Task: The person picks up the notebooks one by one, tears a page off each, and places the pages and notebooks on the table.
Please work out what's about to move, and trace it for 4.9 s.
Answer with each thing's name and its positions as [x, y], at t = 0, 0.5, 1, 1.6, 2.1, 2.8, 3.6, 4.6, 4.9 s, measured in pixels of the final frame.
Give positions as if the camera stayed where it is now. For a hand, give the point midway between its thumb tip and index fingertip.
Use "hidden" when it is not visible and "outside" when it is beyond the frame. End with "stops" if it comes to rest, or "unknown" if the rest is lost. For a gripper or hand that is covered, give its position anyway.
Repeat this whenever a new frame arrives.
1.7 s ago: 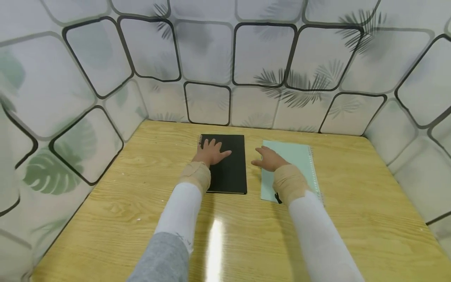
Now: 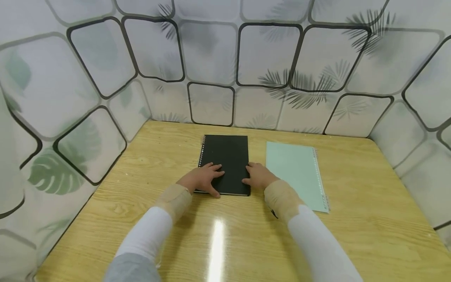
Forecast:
black spiral notebook: [224, 163] [225, 163] [225, 161] [224, 160] [223, 160] [202, 159] stops
left hand: [223, 184] [222, 182] [222, 175] [225, 178] [213, 160] [170, 157] [166, 166] [196, 171] [196, 172]
right hand: [244, 173] [254, 180] [247, 182] [242, 185] [241, 186] [240, 186] [242, 188] [246, 158] [245, 157]

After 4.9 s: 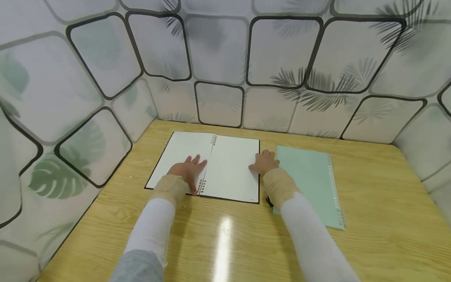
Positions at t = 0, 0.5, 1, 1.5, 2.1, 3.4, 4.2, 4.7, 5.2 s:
white notebook page: [233, 168] [233, 168] [234, 167] [233, 166] [233, 165] [233, 169] [224, 175] [221, 180] [223, 195]
left hand: [202, 177] [203, 178] [203, 177] [203, 177] [206, 171] [209, 169] [205, 166] [210, 160] [210, 161]
right hand: [253, 162] [251, 154] [251, 155] [256, 144] [237, 160] [235, 169] [228, 186] [230, 194] [233, 214]

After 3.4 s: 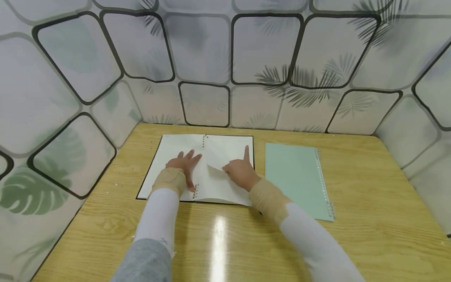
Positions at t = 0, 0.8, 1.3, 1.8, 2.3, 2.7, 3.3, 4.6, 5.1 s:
white notebook page: [222, 170] [213, 177] [210, 182] [212, 197] [204, 210] [203, 212] [197, 225] [168, 255] [220, 243]
left hand: [198, 171] [194, 168] [198, 161] [198, 163] [199, 169] stops
right hand: [224, 170] [218, 187] [220, 196] [224, 216] [227, 226] [224, 232] [222, 247] outside [251, 218]

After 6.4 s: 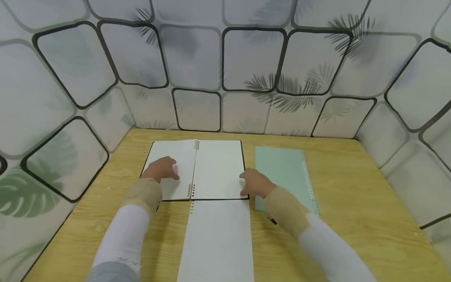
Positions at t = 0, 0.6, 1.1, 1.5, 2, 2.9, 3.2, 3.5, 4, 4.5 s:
black spiral notebook: [195, 170] [195, 170] [195, 170] [195, 170] [199, 165] [198, 165] [204, 165] [213, 166] [217, 163] [217, 165]
left hand: [176, 170] [153, 182] [152, 182] [155, 181] [157, 181] [148, 148] [164, 140] [189, 139] [231, 156] [243, 175]
right hand: [240, 186] [243, 196] [243, 197] [243, 196] [244, 196] [244, 194] stops

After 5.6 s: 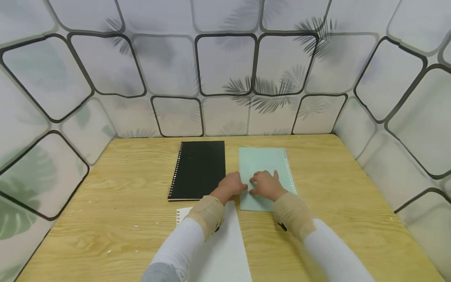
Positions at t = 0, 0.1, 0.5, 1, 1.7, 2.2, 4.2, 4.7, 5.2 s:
mint green spiral notebook: [266, 177] [266, 177] [268, 177] [267, 175] [268, 174] [268, 175] [293, 173] stops
right hand: [250, 187] [254, 187] [255, 194] [257, 195] [252, 199] [251, 197] unknown

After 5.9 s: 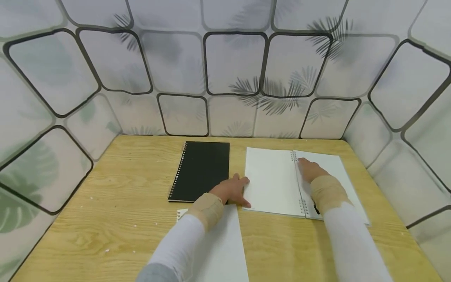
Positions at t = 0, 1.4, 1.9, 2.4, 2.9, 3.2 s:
left hand: [250, 193] [252, 182] [253, 181] [248, 172] [246, 174] [250, 168]
right hand: [301, 165] [311, 186] stops

